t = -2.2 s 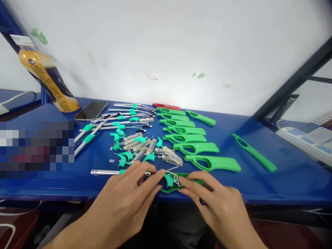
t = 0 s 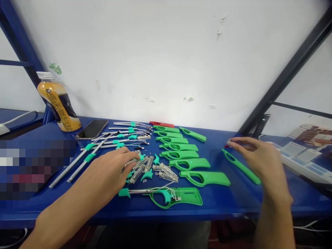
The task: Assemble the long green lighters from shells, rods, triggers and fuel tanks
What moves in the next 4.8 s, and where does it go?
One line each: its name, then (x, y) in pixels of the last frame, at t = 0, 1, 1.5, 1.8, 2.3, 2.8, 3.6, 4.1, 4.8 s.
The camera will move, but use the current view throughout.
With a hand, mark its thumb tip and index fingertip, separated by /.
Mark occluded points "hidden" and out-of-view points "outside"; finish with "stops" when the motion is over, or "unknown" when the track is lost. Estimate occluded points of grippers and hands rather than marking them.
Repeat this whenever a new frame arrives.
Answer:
red-handled screwdriver: (226, 147) (220, 156) (218, 157) stops
clear fuel tank: (169, 172) (169, 172) (169, 172) (169, 172) (169, 172) (165, 168) (167, 160) (168, 156) (169, 163)
small metal valve lever: (145, 181) (145, 181) (145, 181) (145, 181) (145, 181) hidden hidden hidden (151, 157)
left hand: (134, 159)/(139, 160) (129, 157)/(131, 161) (130, 156)/(128, 159) (132, 156)/(131, 159) (143, 168)/(144, 174) (144, 175)/(142, 179) (144, 179)/(141, 185) (144, 173)/(143, 180) (151, 155)/(152, 161)
right hand: (228, 139)/(230, 142) (224, 159)/(225, 159) (223, 158)/(226, 159) unknown

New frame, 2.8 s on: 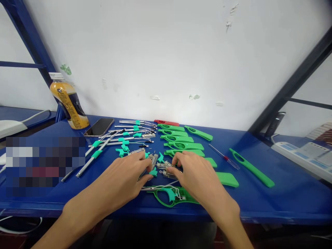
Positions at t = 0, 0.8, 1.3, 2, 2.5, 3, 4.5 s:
clear fuel tank: (170, 167) (172, 158) (172, 155) (173, 161) (171, 159) (169, 162) (199, 181)
small metal valve lever: hidden hidden hidden (154, 155) (159, 158) (158, 161) hidden
left hand: (148, 173)/(146, 177) (148, 176)/(145, 183) (148, 171)/(147, 178) (155, 153)/(156, 158) (162, 156)/(160, 160) (162, 157)/(152, 160) (174, 179)/(178, 185)
right hand: (170, 167)/(175, 169) (171, 157)/(175, 164) (173, 156)/(171, 156) (169, 164)/(170, 161) (168, 163)/(170, 161) (168, 163)/(171, 165) (196, 183)/(192, 181)

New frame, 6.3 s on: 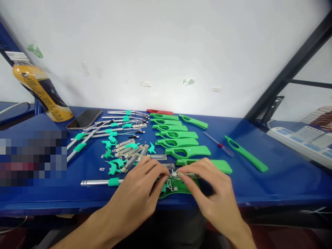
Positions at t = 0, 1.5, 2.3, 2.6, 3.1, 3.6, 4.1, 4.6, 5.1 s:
left hand: (165, 174)/(171, 179) (168, 176)/(173, 179) (166, 173)/(171, 178) (166, 174)/(171, 179) (165, 173)/(170, 179) (164, 173)/(169, 178) (164, 173)/(169, 178) (165, 173)/(170, 179) (167, 187)/(170, 174)

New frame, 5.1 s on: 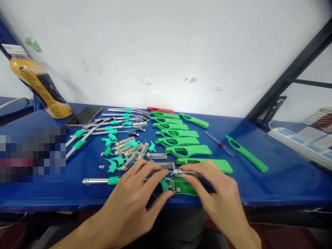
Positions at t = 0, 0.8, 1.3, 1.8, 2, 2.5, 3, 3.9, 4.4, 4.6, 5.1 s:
green lighter cover shell: (247, 154) (247, 154) (247, 154) (247, 154) (247, 154) (247, 154) (247, 154) (248, 153) (212, 170) (182, 184) (173, 185)
clear fuel tank: (186, 173) (183, 181) (184, 181) (183, 182) (183, 182) (184, 182) (184, 182) (189, 182) (189, 182) hidden hidden
left hand: (168, 186)/(171, 173) (169, 186)/(174, 181) (167, 186)/(175, 182) (169, 188)/(174, 183) (168, 187)/(176, 186) (168, 188)/(178, 187) (170, 187)/(178, 191) (167, 186)/(179, 184) (145, 176)/(164, 168) (135, 178)/(153, 165) (138, 181)/(152, 177)
right hand: (186, 173)/(182, 172) (192, 180)/(182, 177) (191, 183)/(182, 177) (194, 183)/(182, 178) (193, 184)/(181, 178) (190, 184)/(188, 187) (191, 183)/(188, 188) (248, 157)/(250, 156) unknown

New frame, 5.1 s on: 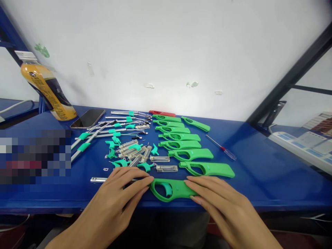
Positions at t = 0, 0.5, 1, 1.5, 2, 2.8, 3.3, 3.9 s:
green lighter shell with rod and trigger: (173, 191) (171, 191) (172, 193) (170, 195) (170, 194) (172, 199) (169, 203) (166, 201)
green lighter cover shell: (178, 188) (175, 188) (176, 191) (174, 193) (175, 192) (178, 197) (173, 200) (171, 200)
left hand: (143, 183)/(156, 180) (140, 182)/(154, 182) (140, 185)/(155, 186) (122, 191)/(129, 189) (142, 196)/(148, 177) (129, 191)/(151, 186) (130, 199)/(145, 189) (135, 198)/(147, 189)
right hand: (200, 195)/(184, 185) (198, 195)/(182, 187) (187, 196)/(182, 191) (188, 199)/(182, 193) (188, 197)/(179, 178) (192, 207)/(178, 185) (186, 208)/(179, 195) (184, 201)/(178, 190)

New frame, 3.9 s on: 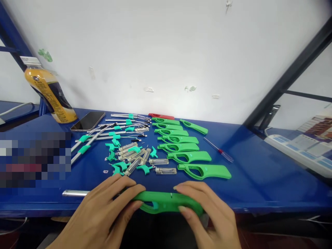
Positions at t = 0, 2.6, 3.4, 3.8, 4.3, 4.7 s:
green lighter shell with rod and trigger: (165, 203) (155, 196) (153, 195) (156, 192) (172, 194) (171, 194)
green lighter cover shell: (170, 201) (160, 193) hidden hidden hidden hidden
red-handled screwdriver: (220, 151) hidden (187, 193) (237, 192) (197, 179) (194, 179)
left hand: (135, 199)/(147, 191) (124, 187)/(138, 186) (126, 183)/(139, 178) (136, 185)/(144, 184) (176, 181)/(181, 187) (175, 183)/(181, 186)

